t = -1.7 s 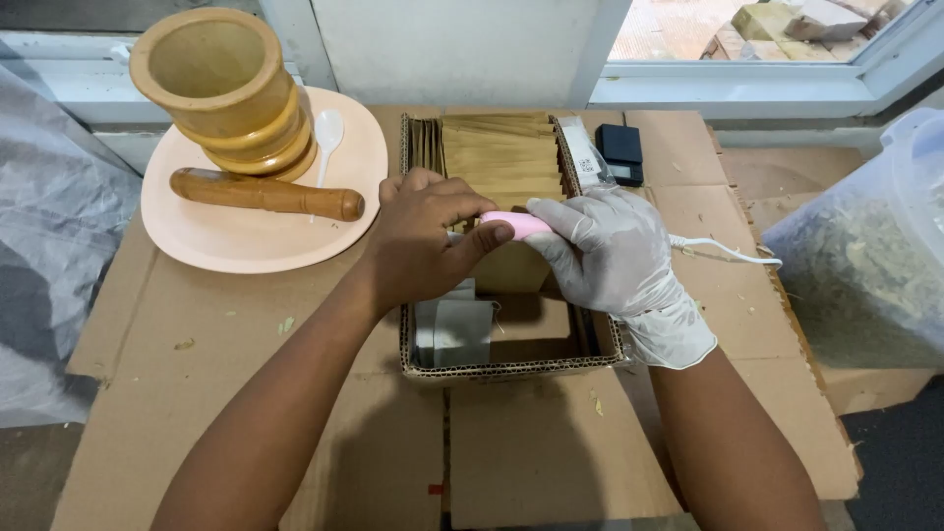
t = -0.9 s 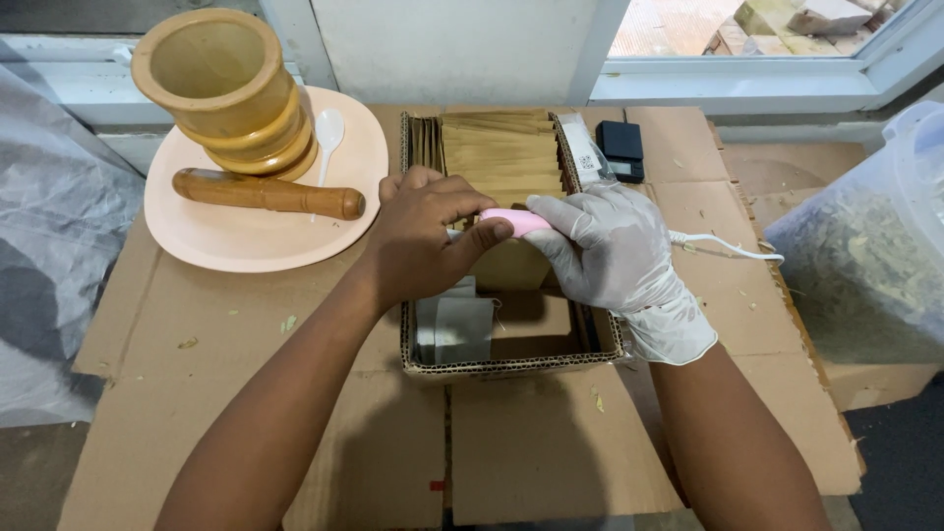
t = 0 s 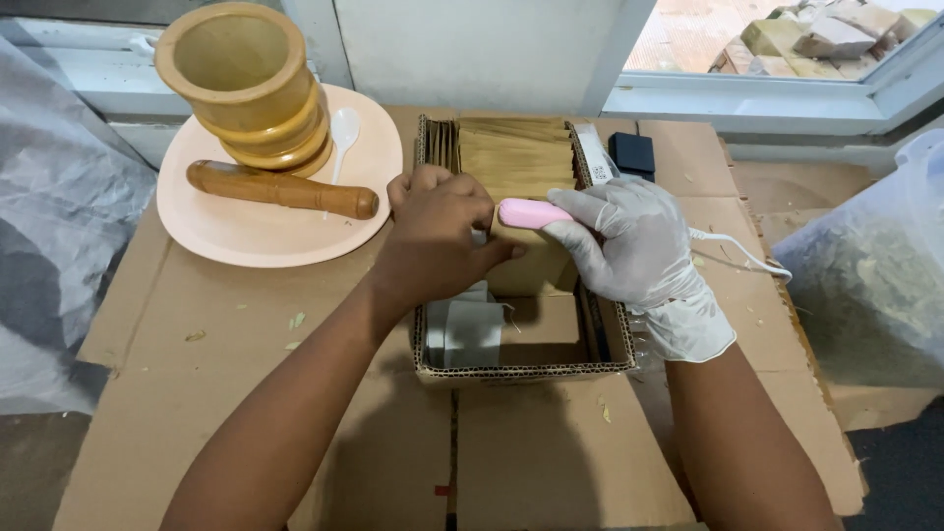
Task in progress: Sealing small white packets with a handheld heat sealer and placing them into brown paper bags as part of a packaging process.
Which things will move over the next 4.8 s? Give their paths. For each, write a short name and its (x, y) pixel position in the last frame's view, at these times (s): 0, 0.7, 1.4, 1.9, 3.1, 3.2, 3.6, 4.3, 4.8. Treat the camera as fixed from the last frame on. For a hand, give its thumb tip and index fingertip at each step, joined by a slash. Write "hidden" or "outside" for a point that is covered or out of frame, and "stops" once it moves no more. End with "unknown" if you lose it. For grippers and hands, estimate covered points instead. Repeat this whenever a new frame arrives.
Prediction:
pink handheld heat sealer: (555, 217) (554, 218) (607, 207) (605, 224) (724, 246) (727, 245) (713, 260) (702, 266) (712, 246)
brown paper bag: (531, 258) (531, 259) (535, 252) (538, 230) stops
left hand: (517, 248)/(485, 241) (518, 247)/(483, 248) (522, 253)/(483, 242) (548, 266)/(539, 160) (680, 241)/(707, 203) (694, 248)/(710, 210) (698, 284)/(702, 250) (693, 289)/(677, 271) (671, 269)/(679, 225)
right hand: (555, 225)/(550, 202) (554, 227)/(557, 205) (591, 227)/(605, 170) (578, 231)/(594, 185) (700, 258)/(730, 202) (694, 252)/(739, 245) (701, 273)/(726, 250) (697, 269)/(729, 259) (688, 244)/(705, 203)

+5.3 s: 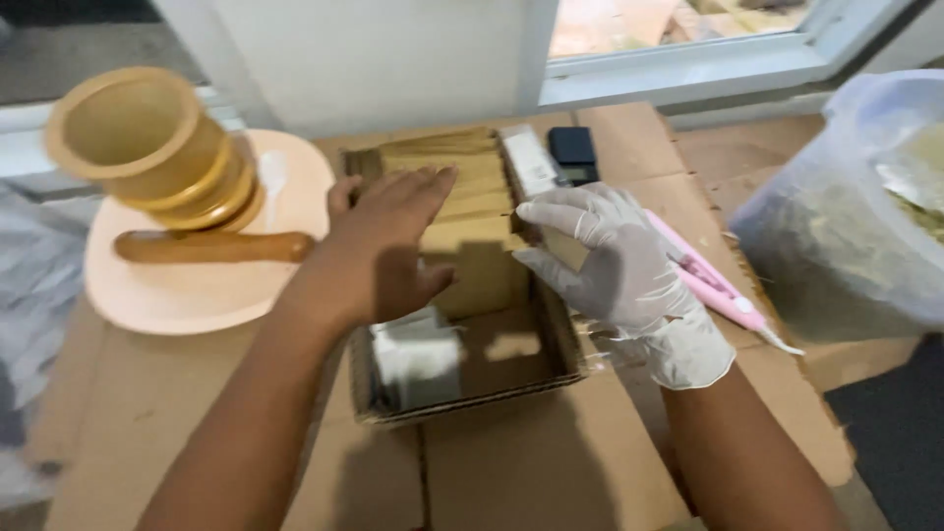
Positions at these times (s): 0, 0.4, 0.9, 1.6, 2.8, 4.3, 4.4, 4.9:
left hand: (450, 276)/(453, 176) (428, 295)/(417, 199) (442, 300)/(425, 248) (421, 259)/(407, 258) (440, 268)/(443, 256) (444, 266)/(431, 264) (444, 269)/(432, 263) (425, 269)/(420, 247)
right hand: (520, 259)/(518, 213) (473, 255)/(451, 201) (500, 226)/(516, 193) (481, 237)/(493, 202) (506, 269)/(502, 241) (510, 261)/(509, 248) (509, 260)/(508, 247) (500, 255)/(494, 250)

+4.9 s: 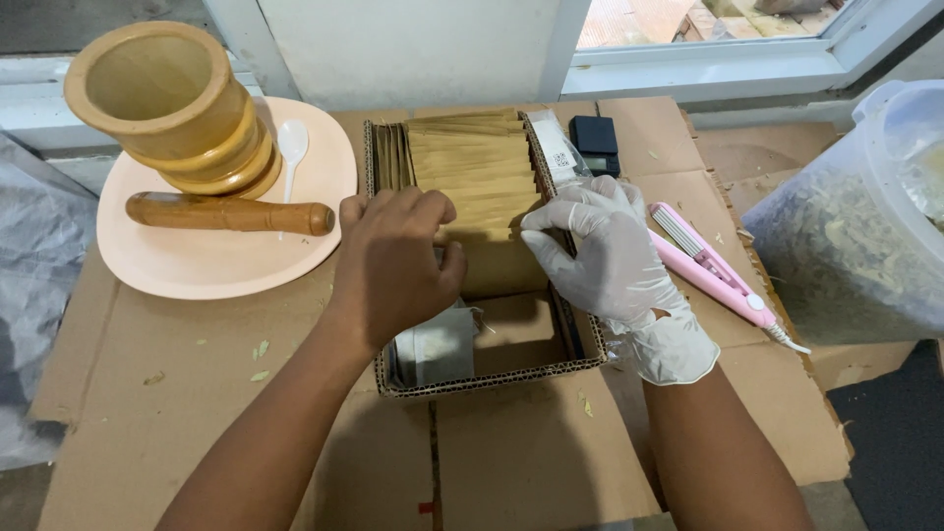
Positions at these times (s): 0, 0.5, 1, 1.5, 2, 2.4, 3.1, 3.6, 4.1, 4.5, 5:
left hand: (452, 247)/(448, 225) (448, 235)/(449, 211) (433, 218)/(441, 192) (440, 238)/(435, 192) (444, 233)/(448, 188) (447, 239)/(454, 200) (444, 237)/(446, 194) (440, 257)/(450, 231) (423, 270)/(432, 256) (422, 255)/(434, 263) (425, 263)/(430, 262)
right hand: (529, 238)/(524, 232) (531, 249)/(524, 241) (534, 238)/(522, 238) (526, 242)/(517, 242) (531, 240)/(513, 228) (534, 257)/(512, 201) (526, 265)/(511, 204) (519, 256)/(511, 214) (507, 257)/(495, 237) (503, 264)/(494, 246) (502, 266)/(494, 247)

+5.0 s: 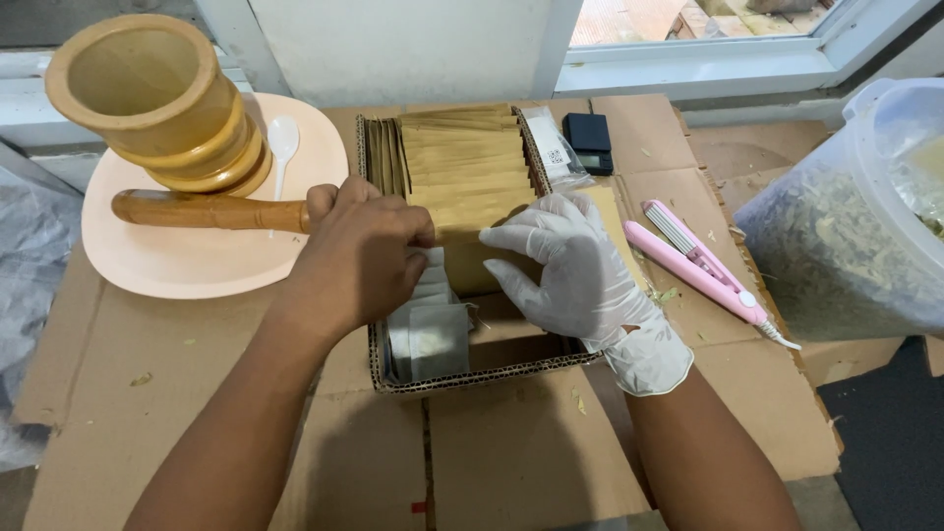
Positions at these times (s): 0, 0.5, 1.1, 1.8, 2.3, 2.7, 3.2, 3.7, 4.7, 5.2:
pink handheld heat sealer: (698, 265) (698, 265) (698, 265) (698, 265) (698, 265) (698, 265) (698, 265) (698, 265) (693, 246) (695, 221)
small white tea packet: (432, 258) (426, 254) (466, 243) (492, 270) stops
left hand: (416, 261)/(421, 260) (407, 251)/(416, 245) (460, 233)/(461, 217) (475, 262)/(467, 242) (474, 258)/(460, 259) (477, 256)/(468, 242) (511, 272)/(514, 207) (634, 224)/(643, 212) (669, 270)/(665, 238) (646, 231)/(668, 194)
right hand: (494, 264)/(486, 244) (494, 262)/(485, 243) (492, 259)/(498, 175) (511, 237)/(504, 180) (510, 229)/(505, 188) (512, 232)/(508, 196) (527, 236)/(523, 203) (686, 210)/(699, 189) (677, 243)/(701, 220) (674, 236)/(696, 216)

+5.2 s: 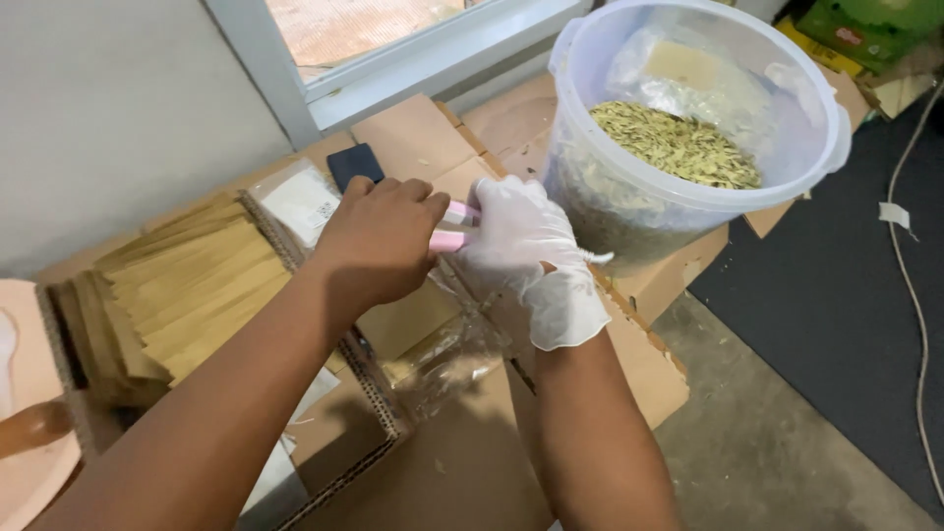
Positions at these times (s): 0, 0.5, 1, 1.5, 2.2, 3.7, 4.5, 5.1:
pink handheld heat sealer: (465, 230) (309, 278) (229, 346) (237, 351) (261, 334) (212, 370) (226, 372) (249, 349)
small white tea packet: (291, 381) (291, 381) (291, 381) (291, 381) (270, 374) (257, 377) (274, 380) (262, 382)
left hand: (433, 255)/(440, 208) (275, 314)/(245, 252) (233, 411)/(151, 374) (239, 396)/(212, 375) (200, 366)/(195, 378) (228, 371)/(217, 377) (257, 398)/(216, 361) (234, 385)/(220, 352)
right hand: (454, 253)/(472, 220) (320, 289)/(283, 233) (269, 350)/(196, 287) (254, 367)/(223, 308) (266, 342)/(245, 296) (234, 377)/(203, 328) (232, 380)/(226, 331) (239, 376)/(250, 316)

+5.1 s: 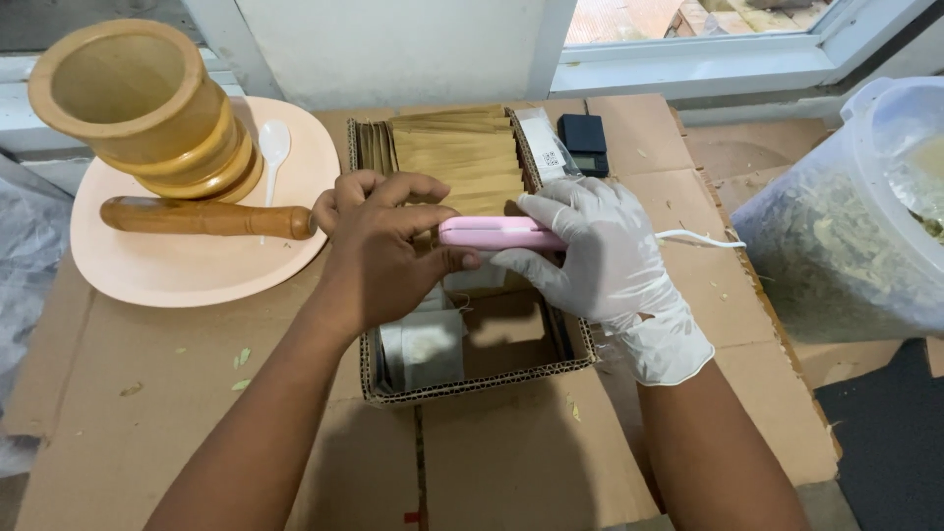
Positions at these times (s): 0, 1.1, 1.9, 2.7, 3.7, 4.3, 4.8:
right hand: (494, 254)/(521, 211) (496, 247)/(523, 220) (493, 248)/(523, 221) (491, 245)/(537, 234) (489, 246)/(531, 232) stops

